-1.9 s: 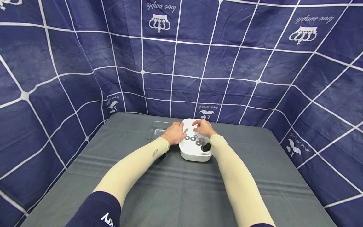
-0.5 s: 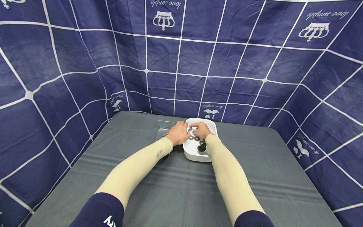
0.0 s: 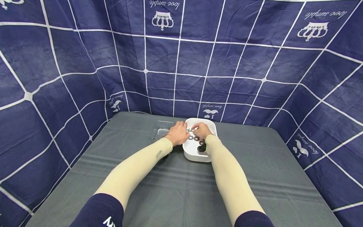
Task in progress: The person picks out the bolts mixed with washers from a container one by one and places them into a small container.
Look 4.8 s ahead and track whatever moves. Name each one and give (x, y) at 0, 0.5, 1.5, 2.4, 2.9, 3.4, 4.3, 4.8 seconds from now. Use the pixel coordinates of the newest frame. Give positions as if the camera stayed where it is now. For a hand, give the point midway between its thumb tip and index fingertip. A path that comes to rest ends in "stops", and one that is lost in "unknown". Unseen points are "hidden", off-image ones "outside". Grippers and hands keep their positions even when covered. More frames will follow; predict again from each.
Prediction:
small silver bolt: (192, 130) (191, 131) (194, 132) (193, 126) (188, 120) (182, 119) (174, 120) (171, 122)
left hand: (184, 129) (184, 129) (184, 129) (184, 127) (177, 124) (169, 122) (160, 123) (156, 125)
right hand: (191, 131) (192, 132) (195, 134) (194, 128) (187, 121) (182, 120) (174, 121) (171, 122)

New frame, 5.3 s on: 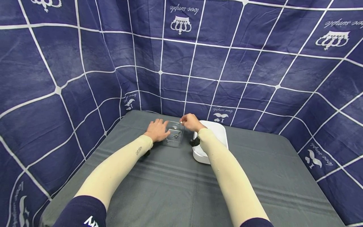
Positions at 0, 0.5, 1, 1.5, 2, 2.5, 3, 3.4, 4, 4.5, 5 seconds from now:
small silver bolt: (180, 123) (180, 123) (179, 124) (178, 127) (178, 128) (179, 136) (179, 136) (179, 136) (179, 136) hidden hidden
left hand: (166, 127) (166, 127) (166, 127) (166, 128) (166, 128) (166, 128) (166, 127) (166, 127) (172, 125) (180, 124) (186, 125)
right hand: (179, 124) (178, 124) (178, 125) (178, 128) (178, 128) (179, 127) (183, 127) (187, 126) (194, 126) (200, 127) (205, 127)

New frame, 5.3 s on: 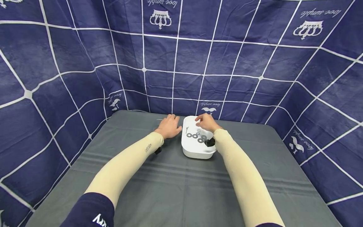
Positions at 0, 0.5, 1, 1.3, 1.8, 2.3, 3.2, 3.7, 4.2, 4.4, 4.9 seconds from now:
left hand: (177, 122) (184, 123) (186, 126) stops
right hand: (194, 123) (198, 123) (199, 124) (198, 123) (196, 125) (193, 125) (188, 128) stops

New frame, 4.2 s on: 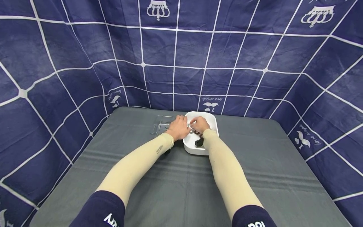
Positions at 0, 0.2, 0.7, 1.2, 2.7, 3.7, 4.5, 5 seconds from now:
small silver bolt: (189, 125) (189, 125) (190, 126) (189, 126) (194, 121) (189, 115) (182, 113) (176, 113)
left hand: (185, 124) (185, 124) (185, 123) (184, 123) (184, 122) (174, 119) (166, 118) (159, 118)
right hand: (189, 126) (188, 126) (189, 126) (190, 127) (195, 121) (189, 116) (182, 113) (176, 113)

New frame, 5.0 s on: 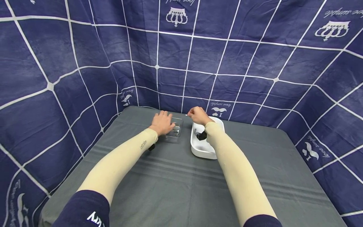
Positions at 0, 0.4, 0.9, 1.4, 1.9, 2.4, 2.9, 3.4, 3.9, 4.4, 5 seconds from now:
small silver bolt: (187, 115) (181, 115) (177, 117) (176, 117) (174, 120) (169, 130) (169, 130) (169, 130) hidden hidden hidden
left hand: (170, 119) (166, 119) (162, 120) (163, 122) (163, 123) (163, 123) (163, 123) (163, 123) (168, 122) (174, 121) (181, 121)
right hand: (186, 115) (180, 115) (176, 117) (174, 118) (172, 121) (173, 122) (177, 121) (182, 121) (188, 121) (195, 122) (202, 122)

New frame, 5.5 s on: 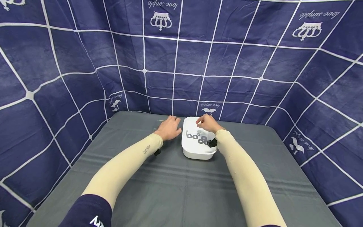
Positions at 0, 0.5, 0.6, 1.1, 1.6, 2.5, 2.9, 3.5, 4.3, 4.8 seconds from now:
left hand: (178, 124) (183, 126) (183, 126) (183, 128) stops
right hand: (196, 125) (199, 125) (200, 125) (197, 126) (192, 128) (186, 131) (185, 132) (186, 133) (189, 133) (192, 132)

